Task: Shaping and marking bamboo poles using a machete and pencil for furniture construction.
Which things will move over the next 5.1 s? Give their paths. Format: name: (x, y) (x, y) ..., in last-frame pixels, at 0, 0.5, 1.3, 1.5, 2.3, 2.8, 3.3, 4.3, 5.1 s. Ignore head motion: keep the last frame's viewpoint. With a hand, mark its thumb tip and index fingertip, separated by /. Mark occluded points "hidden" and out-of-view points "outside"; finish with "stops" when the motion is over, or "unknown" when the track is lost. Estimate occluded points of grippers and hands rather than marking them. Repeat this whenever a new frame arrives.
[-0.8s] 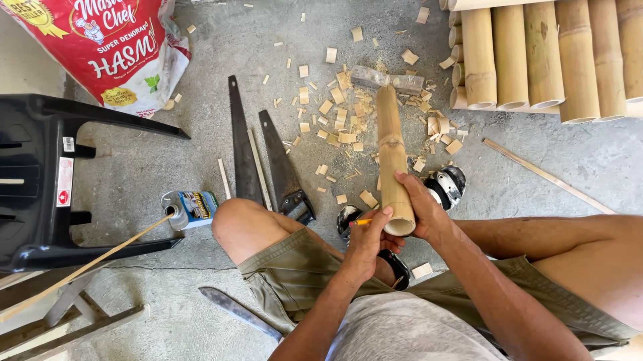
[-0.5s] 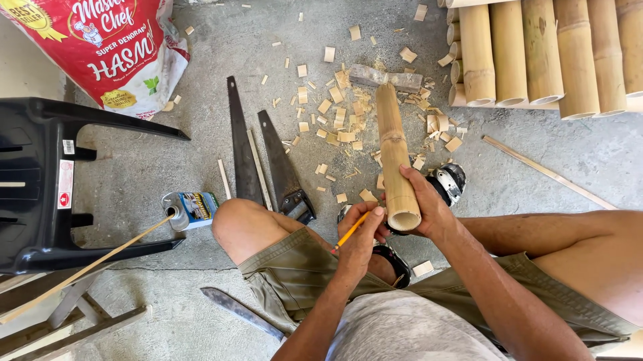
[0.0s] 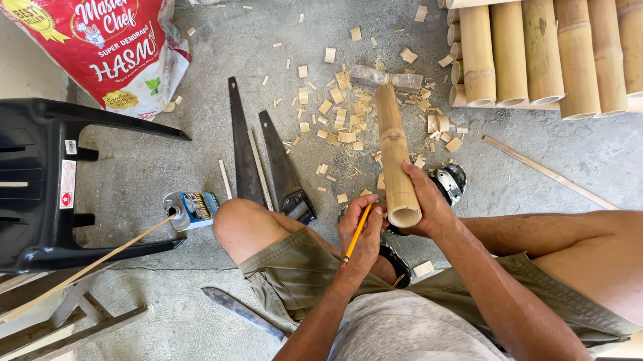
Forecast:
yellow pencil: (357, 234) (349, 198) (355, 186) (356, 185) (357, 184) (357, 185) (356, 189) (365, 183) (365, 189)
left hand: (378, 209)/(377, 199) (383, 189)/(383, 184) (391, 187)/(392, 189) (392, 187)/(392, 190) (393, 188)/(394, 190) (392, 189)/(394, 191) (392, 192)/(394, 194) (401, 193)/(400, 193) (400, 199)/(400, 201)

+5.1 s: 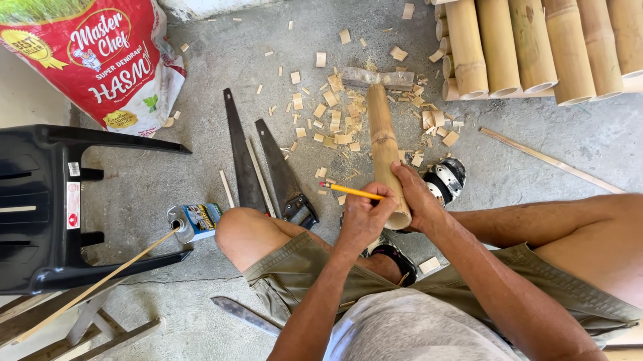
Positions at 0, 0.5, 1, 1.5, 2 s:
yellow pencil: (357, 193) (337, 199) (338, 195) (339, 194) (322, 221)
left hand: (392, 200)/(392, 202) (377, 193)/(375, 191) (376, 191)/(376, 190) (377, 193)/(377, 193) (365, 207)/(368, 203)

